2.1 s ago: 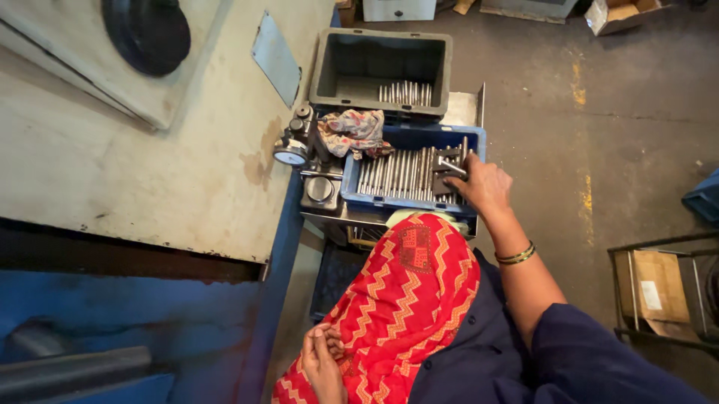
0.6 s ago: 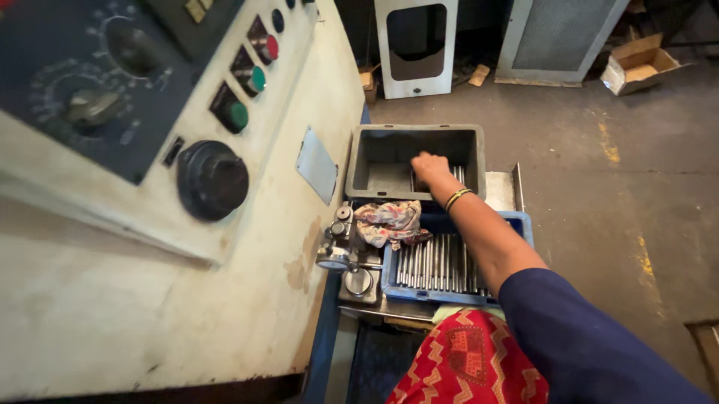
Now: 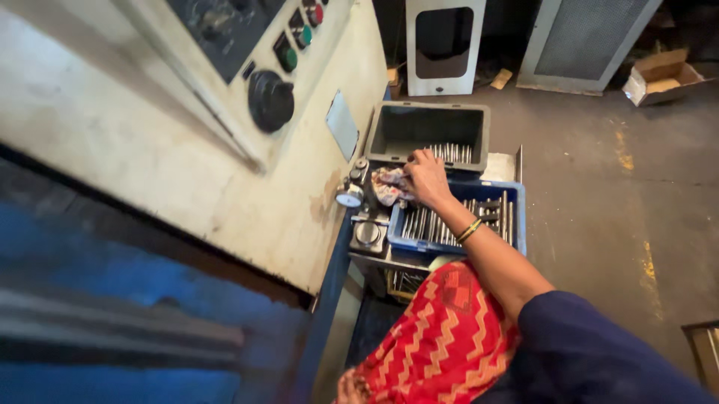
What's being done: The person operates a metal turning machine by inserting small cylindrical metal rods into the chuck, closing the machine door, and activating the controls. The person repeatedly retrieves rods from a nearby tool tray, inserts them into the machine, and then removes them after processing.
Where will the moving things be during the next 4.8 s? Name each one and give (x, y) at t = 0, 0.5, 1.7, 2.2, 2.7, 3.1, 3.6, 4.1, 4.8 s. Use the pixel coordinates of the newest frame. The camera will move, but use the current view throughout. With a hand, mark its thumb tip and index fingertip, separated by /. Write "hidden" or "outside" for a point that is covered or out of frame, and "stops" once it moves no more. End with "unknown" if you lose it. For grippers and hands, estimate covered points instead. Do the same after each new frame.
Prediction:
patterned cloth rag: (392, 185) (393, 269) (352, 387) (337, 375) (379, 348) (409, 252) (391, 164) (387, 177) (388, 187)
left hand: (344, 343)/(349, 342) (349, 341)/(359, 317) (358, 381)/(370, 353) (372, 379)/(369, 349) (391, 371)/(385, 353) (371, 381)/(359, 355) (183, 303)/(50, 359) (170, 279)/(117, 283) (172, 283)/(112, 282)
right hand: (405, 180)/(406, 173) (398, 242)/(402, 242) outside/(343, 392) outside (386, 348)/(376, 353) (415, 238)/(408, 233) (388, 155)/(393, 147) (369, 190)/(373, 163) (389, 203)/(383, 175)

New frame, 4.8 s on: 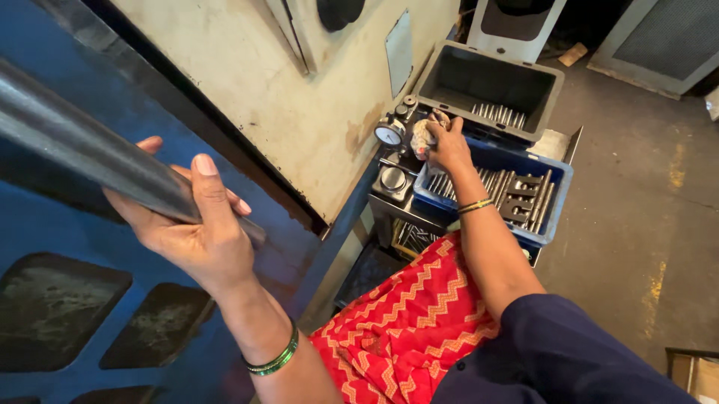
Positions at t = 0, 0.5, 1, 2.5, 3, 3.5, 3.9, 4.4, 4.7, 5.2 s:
left hand: (200, 159)/(140, 141) (200, 158)/(146, 145) (211, 153)/(162, 139) (223, 143)/(176, 137) (223, 142)/(160, 135) (224, 144)/(153, 135) stops
right hand: (423, 153)/(425, 121) (425, 151)/(432, 128) (440, 126)/(440, 123) (333, 195)/(355, 223) stops

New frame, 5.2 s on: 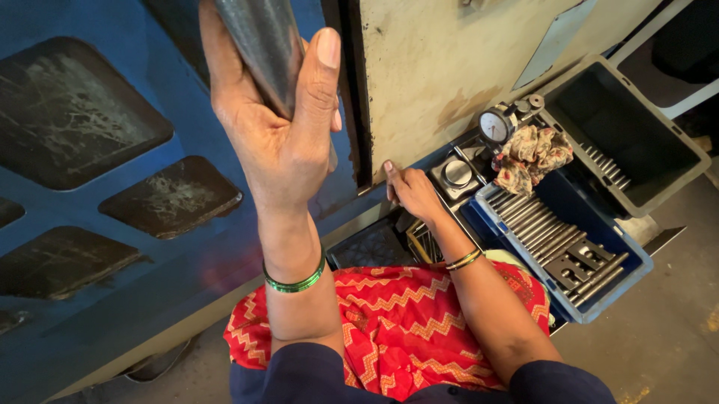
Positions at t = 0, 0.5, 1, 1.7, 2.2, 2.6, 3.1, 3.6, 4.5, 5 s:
left hand: (327, 42)/outside (330, 42)/outside (328, 40)/outside (325, 40)/outside (328, 42)/outside (327, 40)/outside (326, 43)/outside (328, 43)/outside (332, 41)/(271, 0) (327, 44)/(262, 0)
right hand: (387, 162)/(394, 200) (391, 159)/(398, 195) (396, 154)/(401, 192) (385, 166)/(395, 200) (384, 163)/(395, 201) (387, 163)/(399, 202) (375, 176)/(390, 211) stops

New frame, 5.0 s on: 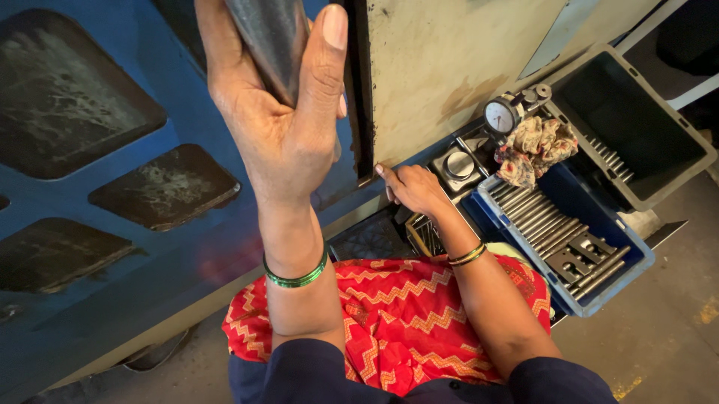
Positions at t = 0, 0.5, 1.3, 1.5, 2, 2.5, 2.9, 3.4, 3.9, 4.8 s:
left hand: (333, 21)/outside (335, 19)/outside (334, 21)/outside (336, 22)/outside (334, 22)/outside (337, 22)/outside (334, 22)/outside (338, 23)/outside (335, 21)/outside (339, 28)/(294, 5)

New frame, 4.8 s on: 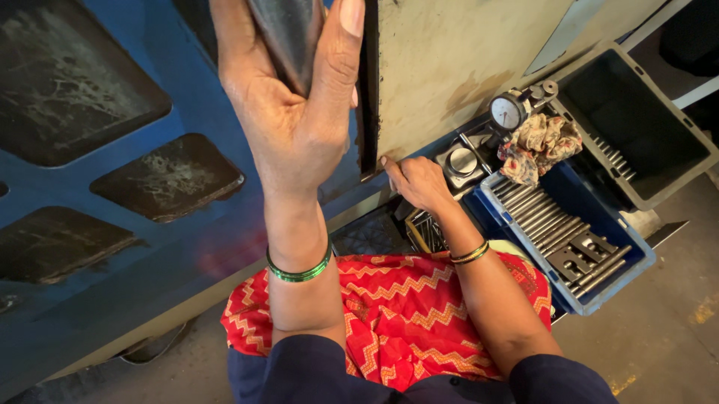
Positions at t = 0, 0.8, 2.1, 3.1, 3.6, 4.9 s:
left hand: (352, 13)/outside (355, 12)/outside (351, 12)/outside (355, 19)/(309, 1) (353, 17)/outside (337, 6)/outside
right hand: (383, 160)/(400, 192) (383, 161)/(400, 187) (384, 160)/(405, 179) (392, 163)/(405, 180) (401, 184)/(397, 177) (393, 180)/(403, 175)

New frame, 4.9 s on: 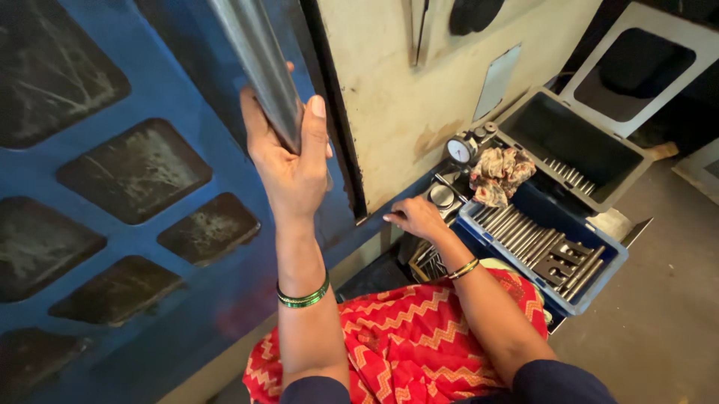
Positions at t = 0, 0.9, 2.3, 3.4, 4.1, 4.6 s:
small steel rod: hidden hidden (504, 231) (451, 206) (436, 223) (419, 230)
left hand: (317, 100)/(289, 74) (316, 98)/(286, 71) (293, 114)/(261, 81) (301, 112)/(265, 81) (285, 111)/(248, 83) (288, 113)/(248, 80)
right hand: (385, 219)/(393, 214) (395, 230)/(397, 225) (496, 228)/(509, 202) (458, 199)/(458, 185) (444, 215)/(431, 212) (428, 217)/(415, 214)

